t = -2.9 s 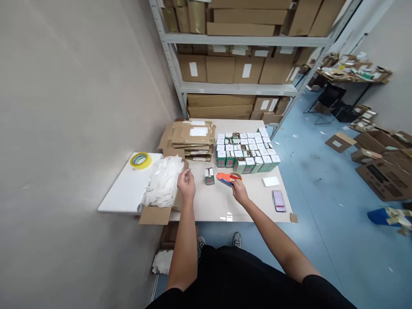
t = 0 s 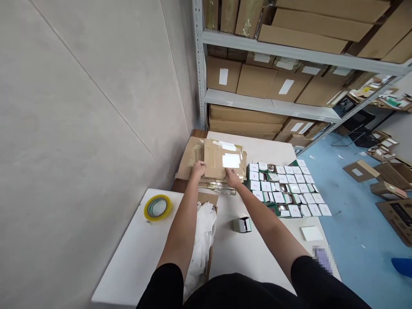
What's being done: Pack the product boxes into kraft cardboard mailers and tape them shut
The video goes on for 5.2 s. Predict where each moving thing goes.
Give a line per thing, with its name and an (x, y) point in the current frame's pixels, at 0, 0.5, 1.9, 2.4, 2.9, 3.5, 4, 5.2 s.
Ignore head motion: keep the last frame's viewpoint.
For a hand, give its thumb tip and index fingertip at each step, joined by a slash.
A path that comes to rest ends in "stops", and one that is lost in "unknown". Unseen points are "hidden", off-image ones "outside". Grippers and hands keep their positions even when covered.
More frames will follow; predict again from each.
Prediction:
kraft cardboard mailer box: (223, 160) (240, 157) (256, 255) (263, 259) (258, 256) (261, 260) (261, 258) (258, 255)
left hand: (206, 166)/(206, 165) (221, 166)/(217, 162) (247, 269)/(234, 246) (248, 260)/(241, 241) (249, 259)/(244, 239) (252, 263)/(249, 255) (250, 260)/(247, 251) (251, 256)/(245, 253)

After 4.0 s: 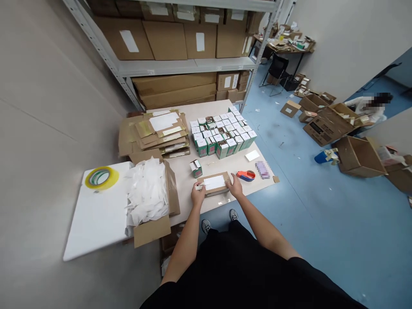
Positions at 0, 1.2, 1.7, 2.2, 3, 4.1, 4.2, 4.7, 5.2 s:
orange and blue tape dispenser: (245, 176) (250, 170) (248, 163) (237, 176) (241, 177) (237, 174) (237, 174) (235, 177) (234, 178)
kraft cardboard mailer box: (214, 184) (214, 184) (231, 183) (230, 185) (234, 184) (234, 184) stops
left hand: (204, 186)/(201, 183) (205, 184)/(202, 186) (221, 181)/(218, 181) (222, 179)/(219, 179) (233, 183)/(223, 171) (211, 177)/(210, 178) (211, 177)/(210, 179) (217, 182)/(215, 184) (219, 182)/(217, 184)
right hand: (227, 181)/(231, 173) (252, 174)/(252, 173) (251, 169)/(251, 168) (241, 183)/(242, 180) (244, 183)/(243, 181) (238, 173)/(237, 175) (237, 174)/(237, 175) (235, 177)/(235, 176) (234, 177)/(235, 177)

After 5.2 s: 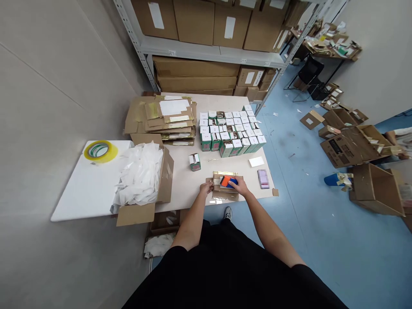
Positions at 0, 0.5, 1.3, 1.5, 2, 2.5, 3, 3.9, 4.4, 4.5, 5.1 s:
orange and blue tape dispenser: (229, 182) (229, 182) (234, 181) (235, 181) (258, 182) (256, 184) (253, 179) stops
kraft cardboard mailer box: (225, 186) (225, 187) (228, 186) (229, 185) (229, 184) (230, 184) (229, 184) (229, 184) (224, 177) (222, 173) (222, 176)
left hand: (214, 181)/(212, 183) (214, 183)/(209, 181) (217, 191)/(217, 175) (218, 191)/(217, 175) (217, 190)/(216, 175) (218, 190)/(217, 175) (219, 190)/(218, 174) (218, 181)/(216, 178) (209, 171)/(208, 174) (209, 171)/(207, 173) (214, 181)/(204, 171)
right hand: (229, 181)/(231, 181) (229, 181)/(231, 182) (232, 181)/(239, 181) (234, 182)/(241, 181) (256, 182)/(264, 183) (251, 184)/(257, 182) (250, 182)/(251, 182) (241, 181)/(244, 182) (239, 170)/(239, 175) (237, 169)/(238, 175) (234, 177)/(236, 170)

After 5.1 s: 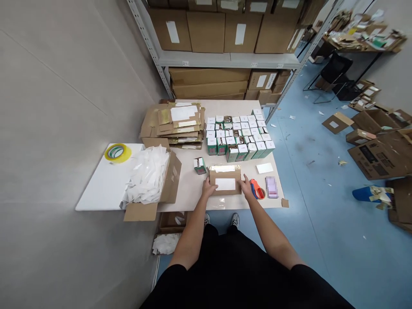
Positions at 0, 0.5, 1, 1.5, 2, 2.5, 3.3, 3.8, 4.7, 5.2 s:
kraft cardboard mailer box: (225, 181) (226, 182) (226, 183) (227, 184) (227, 182) (219, 186) (187, 207) (183, 207) (185, 201) (204, 191)
small white padding piece: hidden hidden hidden hidden hidden hidden hidden hidden (153, 175) (205, 196)
left hand: (217, 186)/(208, 175) (210, 189)/(206, 176) (219, 194)/(219, 183) (219, 194)/(220, 192) (216, 194)/(219, 194) (212, 204)/(212, 202) (187, 226)/(186, 224) (182, 228)/(182, 226) (185, 221)/(185, 219) (202, 211)/(201, 208)
right hand: (238, 183)/(241, 176) (246, 191)/(245, 178) (234, 187)/(232, 182) (238, 195)/(239, 179) (239, 174)/(238, 172) (232, 176)/(230, 168) (161, 195)/(153, 185) (153, 180)/(143, 177) (154, 178)/(151, 180) (210, 197)/(203, 191)

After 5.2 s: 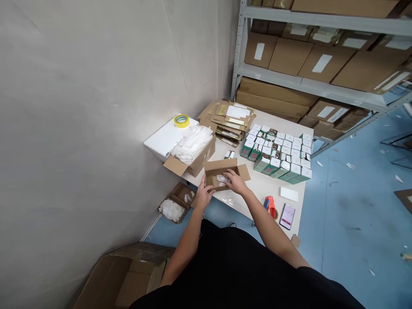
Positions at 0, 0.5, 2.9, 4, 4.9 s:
kraft cardboard mailer box: (223, 175) (248, 181) (245, 178) (238, 185) (204, 175)
green and white product box: (230, 155) (230, 155) (246, 177) (235, 185) (201, 174)
small white padding piece: (222, 179) (247, 184) hidden hidden hidden
left hand: (214, 189)/(214, 187) (234, 189)/(235, 188) (235, 168)/(233, 163) (226, 194)/(226, 193) (197, 185)/(198, 186)
right hand: (226, 181)/(223, 173) (257, 180)/(257, 172) unknown

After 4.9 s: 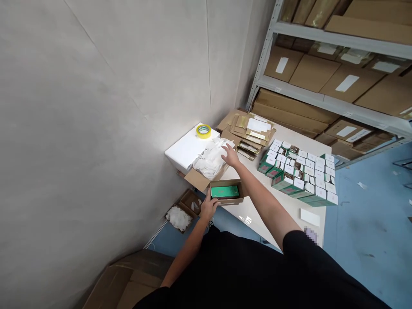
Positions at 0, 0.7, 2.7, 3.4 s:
kraft cardboard mailer box: (226, 191) (227, 193) (263, 200) (263, 198)
green and white product box: (225, 191) (225, 194) (263, 197) (264, 197)
white padding wad: hidden (210, 145) (265, 194) (266, 193)
right hand: (221, 156)/(221, 147) (216, 144)/(215, 145) (283, 216)/(289, 216) (271, 212)/(277, 205)

